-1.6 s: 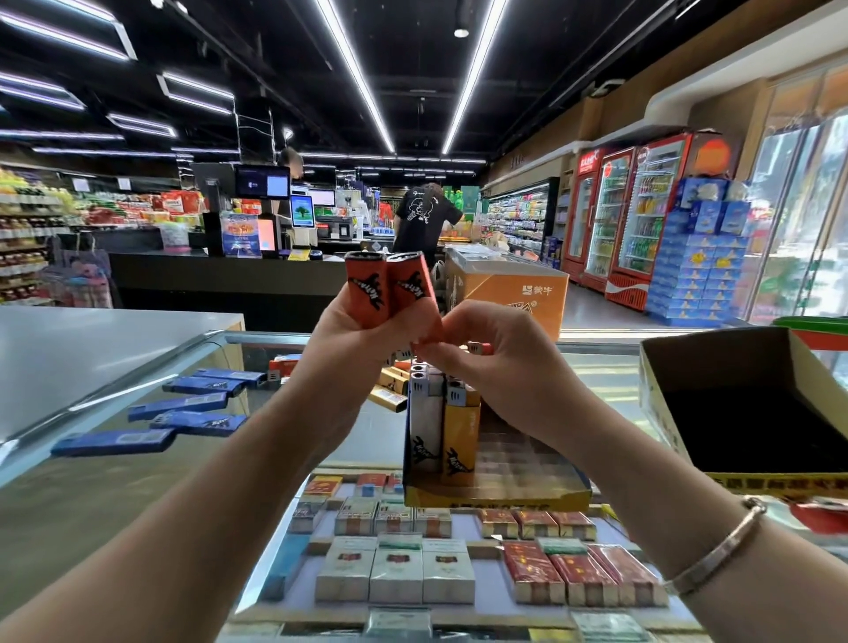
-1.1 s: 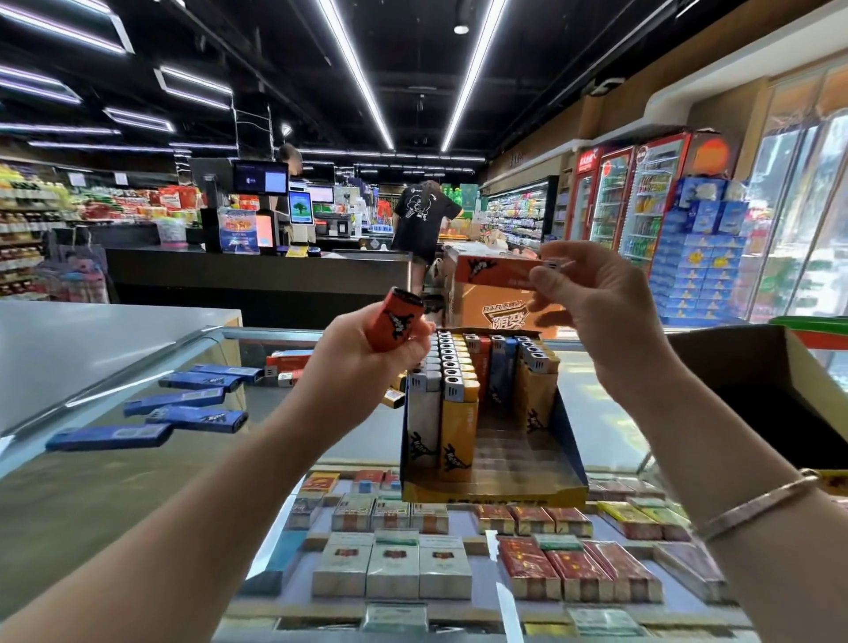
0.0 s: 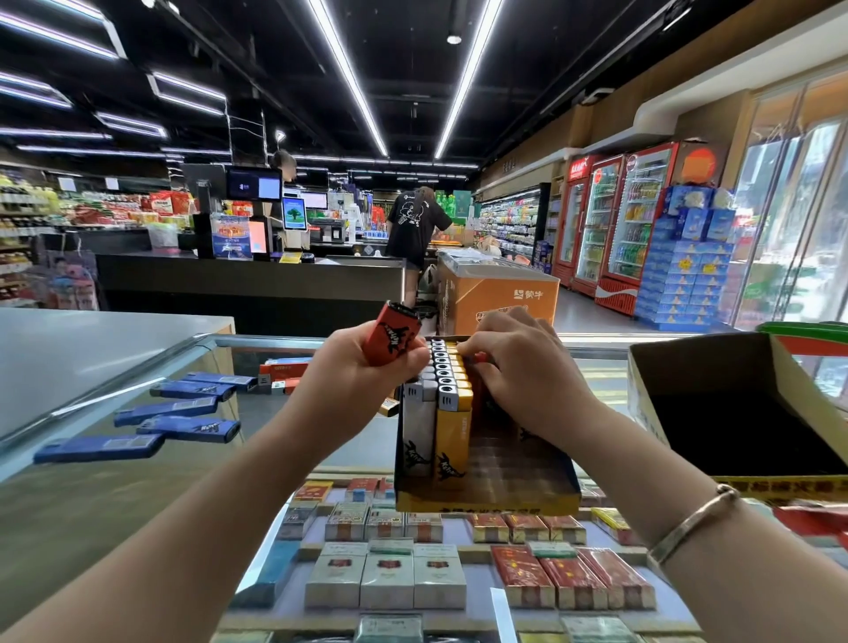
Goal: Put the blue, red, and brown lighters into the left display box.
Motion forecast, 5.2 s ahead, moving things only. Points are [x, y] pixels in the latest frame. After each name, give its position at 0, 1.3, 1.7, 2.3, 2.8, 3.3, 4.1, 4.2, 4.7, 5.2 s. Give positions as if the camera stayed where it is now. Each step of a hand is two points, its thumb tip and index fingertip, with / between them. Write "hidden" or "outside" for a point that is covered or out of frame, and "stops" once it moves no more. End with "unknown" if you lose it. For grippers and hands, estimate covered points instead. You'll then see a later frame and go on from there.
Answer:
red lighter: hidden [436, 294] [503, 337] [484, 378] [477, 389] [476, 390] [478, 390] [478, 390] hidden hidden
red lighter: [391, 334] [367, 304] [364, 303] [399, 335] [400, 335] [402, 333] [428, 312] [434, 312] [491, 364] [480, 383]
left hand: [429, 352]/[428, 358] [419, 321]/[418, 300] [389, 302]/[384, 319] [421, 347]/[420, 348] [422, 347]/[421, 349] [424, 346]/[426, 344] [425, 336]/[399, 323] [428, 339]/[405, 326] [484, 417]/[484, 367] [471, 416]/[476, 377]
right hand: [469, 352]/[455, 341] [471, 294]/[469, 283] [500, 300]/[494, 276] [475, 365]/[473, 349] [474, 366]/[460, 348] [476, 360]/[449, 329] [459, 321]/[445, 301] [461, 317]/[447, 299] [485, 329]/[480, 318] [475, 367]/[469, 352]

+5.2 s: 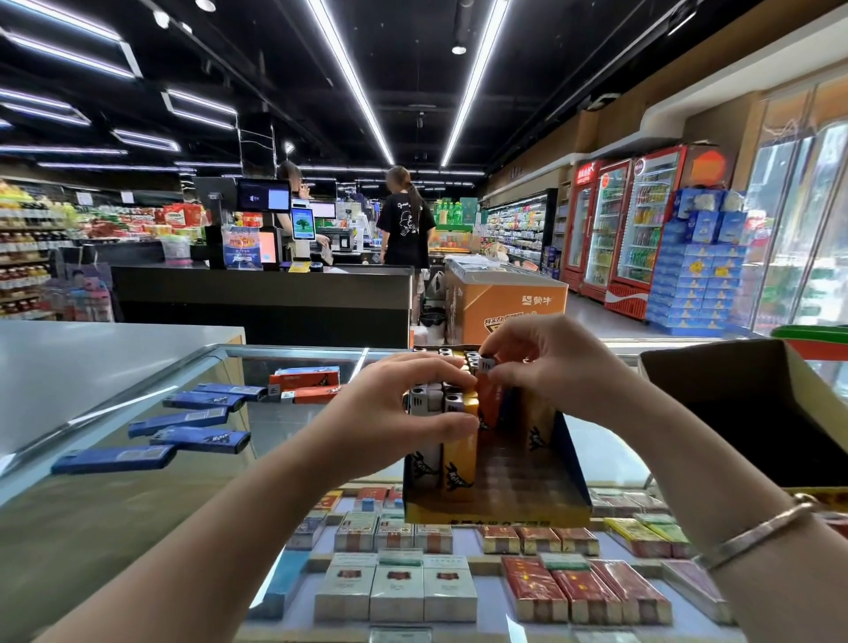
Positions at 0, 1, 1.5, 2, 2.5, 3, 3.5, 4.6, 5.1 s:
red lighter: [488, 392] [487, 410] stops
blue lighter: [199, 439] [199, 439] [255, 421] [290, 410] [307, 413] [299, 411] [313, 423] [413, 329] [441, 326]
blue lighter: [203, 400] [203, 400] [203, 400] hidden hidden hidden hidden [374, 339] [385, 333]
red lighter: [311, 394] [311, 394] [311, 394] [330, 394] [334, 396] [344, 399] stops
left hand: [478, 427]/[483, 387] [393, 351]/[409, 331] [264, 399]/[227, 411] [322, 421]/[280, 401] [334, 411]/[305, 414] [320, 420]/[279, 386] [317, 440]/[294, 402] [417, 360]/[418, 334] [429, 336]/[412, 325]
right hand: [482, 377]/[476, 362] [469, 380]/[468, 351] [470, 381]/[466, 356] [469, 379]/[467, 357] [468, 378]/[467, 358] [469, 377]/[465, 355] [468, 377]/[464, 354] [467, 355]/[466, 344] [473, 322]/[469, 299]

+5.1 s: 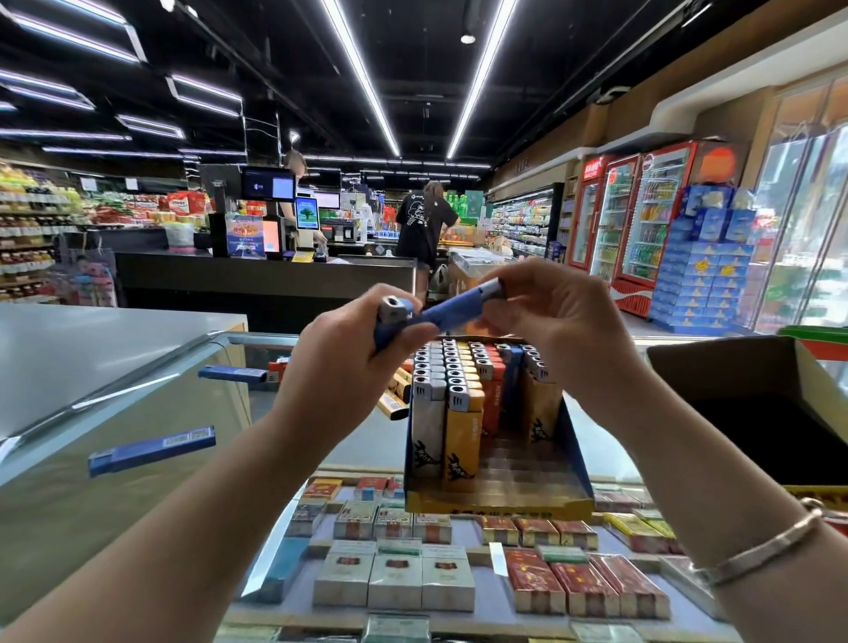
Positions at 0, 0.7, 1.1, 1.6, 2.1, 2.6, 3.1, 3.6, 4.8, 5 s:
blue lighter: [448, 312] [515, 374] [516, 389] [513, 392] [512, 399] [512, 399] hidden hidden hidden hidden
blue lighter: hidden [397, 324] [392, 354] [392, 306] [431, 317] [536, 327] [518, 380] [514, 394] stops
blue lighter: [391, 317] [378, 337] [369, 339] [336, 309] [368, 315] [375, 319] [376, 355] [385, 345] [509, 285] [544, 293]
left hand: [434, 324]/[416, 313] [417, 325]/[412, 314] [410, 335]/[404, 312] [394, 295]/[376, 273] [440, 315]/[424, 295] [389, 319]/[396, 298] [386, 320]/[393, 302] [390, 312]/[382, 285] [472, 365]/[459, 300] [480, 408]/[482, 341]
right hand: [479, 312]/[476, 287] [506, 343]/[495, 321] [513, 358]/[496, 350] [511, 358]/[491, 348] [439, 345]/[432, 302] [520, 301]/[527, 276] [504, 351]/[507, 336] [500, 372]/[510, 361] [499, 319]/[485, 257] [521, 296]/[533, 267]

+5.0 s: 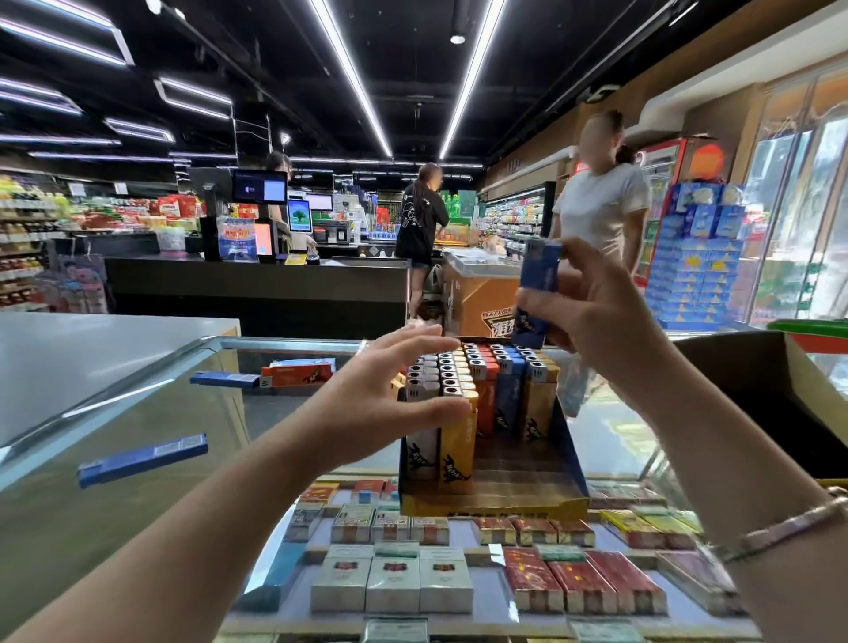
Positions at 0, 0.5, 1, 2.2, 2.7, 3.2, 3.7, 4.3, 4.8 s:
blue lighter: [535, 293] [513, 385] [511, 396] [505, 403] stops
blue lighter: [143, 459] [143, 459] [143, 459] [143, 459] [223, 413] [275, 383] [313, 362] stops
left hand: [473, 410]/[474, 342] [475, 431]/[488, 371] [473, 431]/[489, 372] [297, 376]/[329, 346] [191, 449]/[200, 446] [273, 382]/[296, 348] [325, 364]/[326, 363] [320, 389]/[315, 372] [315, 382]/[308, 377]
right hand: [513, 296]/[524, 267] [493, 358]/[494, 345] [493, 377]/[495, 353] [479, 394]/[469, 339] [481, 391]/[471, 339] [476, 388]/[465, 338] stops

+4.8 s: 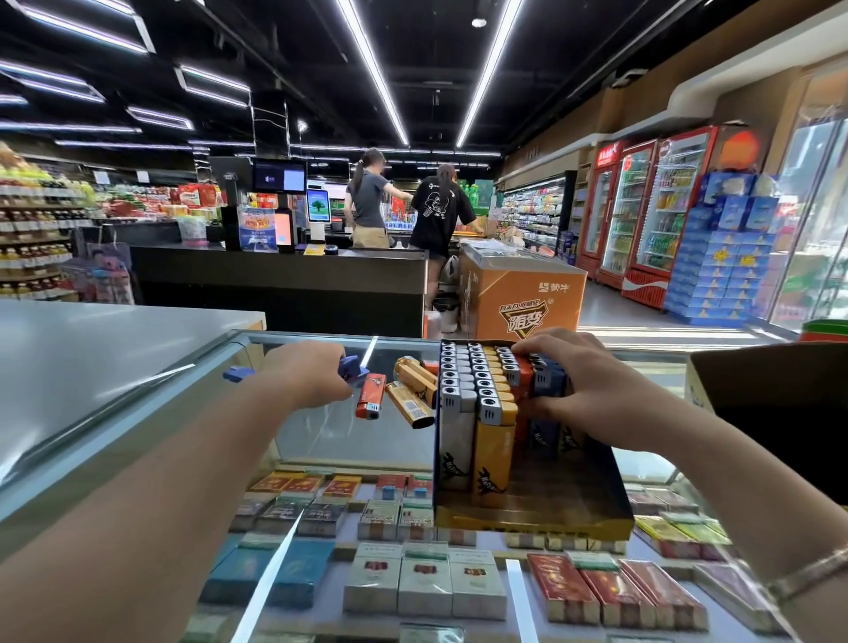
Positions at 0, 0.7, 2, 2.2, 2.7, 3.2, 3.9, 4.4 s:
blue lighter: [350, 367] [446, 258] [573, 391] [571, 408] [559, 421] [560, 426] [567, 429] [567, 429]
blue lighter: hidden [393, 275] [386, 313] [383, 310] [418, 328] [420, 330] [418, 315] [401, 323]
red lighter: hidden hidden [450, 327] [457, 322] [486, 344] [489, 348] [496, 321] [575, 329]
left hand: [347, 381]/[339, 376] [448, 284]/[449, 277] [444, 304]/[429, 304] [442, 302]/[424, 304] [475, 325]/[447, 310] [477, 326]/[447, 311] [473, 307]/[460, 303] [427, 279]/[436, 331]
right hand: [514, 396]/[501, 341] [511, 401]/[501, 341] [545, 352]/[536, 329] [540, 375]/[536, 352] [532, 389]/[518, 373] [533, 396]/[534, 380] [514, 341]/[523, 321] [581, 285]/[573, 267]

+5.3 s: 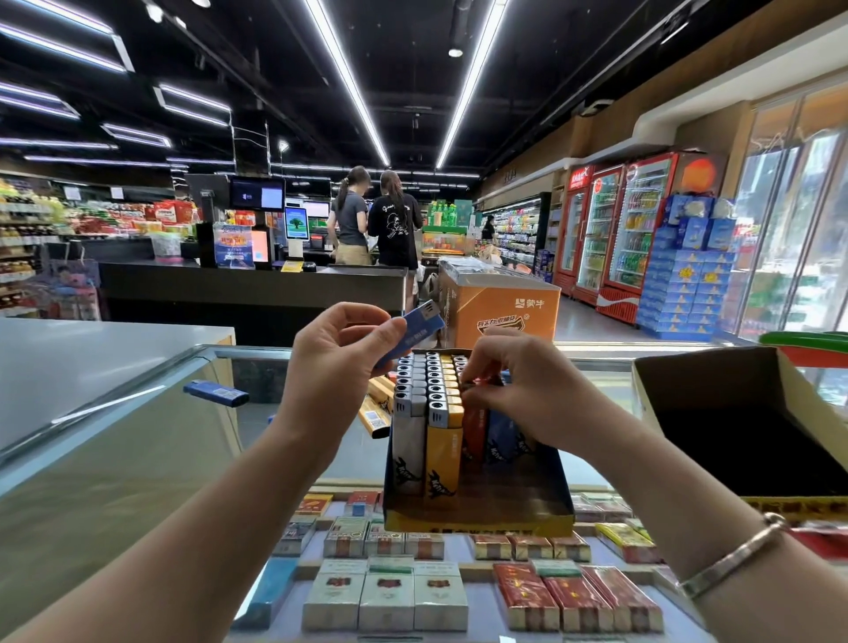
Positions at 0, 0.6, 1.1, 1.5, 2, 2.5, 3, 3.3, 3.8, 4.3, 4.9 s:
blue lighter: [408, 331] [443, 335] [505, 361] [499, 416] [504, 425] [503, 434] stops
left hand: [398, 322]/[393, 319] [439, 343]/[435, 317] [493, 438]/[489, 368] [483, 444]/[486, 381] [482, 446]/[485, 383] [482, 443]/[485, 380] [483, 417]/[483, 376] [372, 363]/[374, 334] [330, 420]/[312, 416] [360, 391]/[320, 380] [336, 427]/[331, 427]
right hand: [456, 395]/[457, 385] [469, 332]/[468, 313] [508, 324]/[505, 314] [486, 386]/[483, 376] [490, 396]/[484, 386] [488, 405]/[489, 399] [474, 407]/[483, 375] [466, 409]/[466, 370] stops

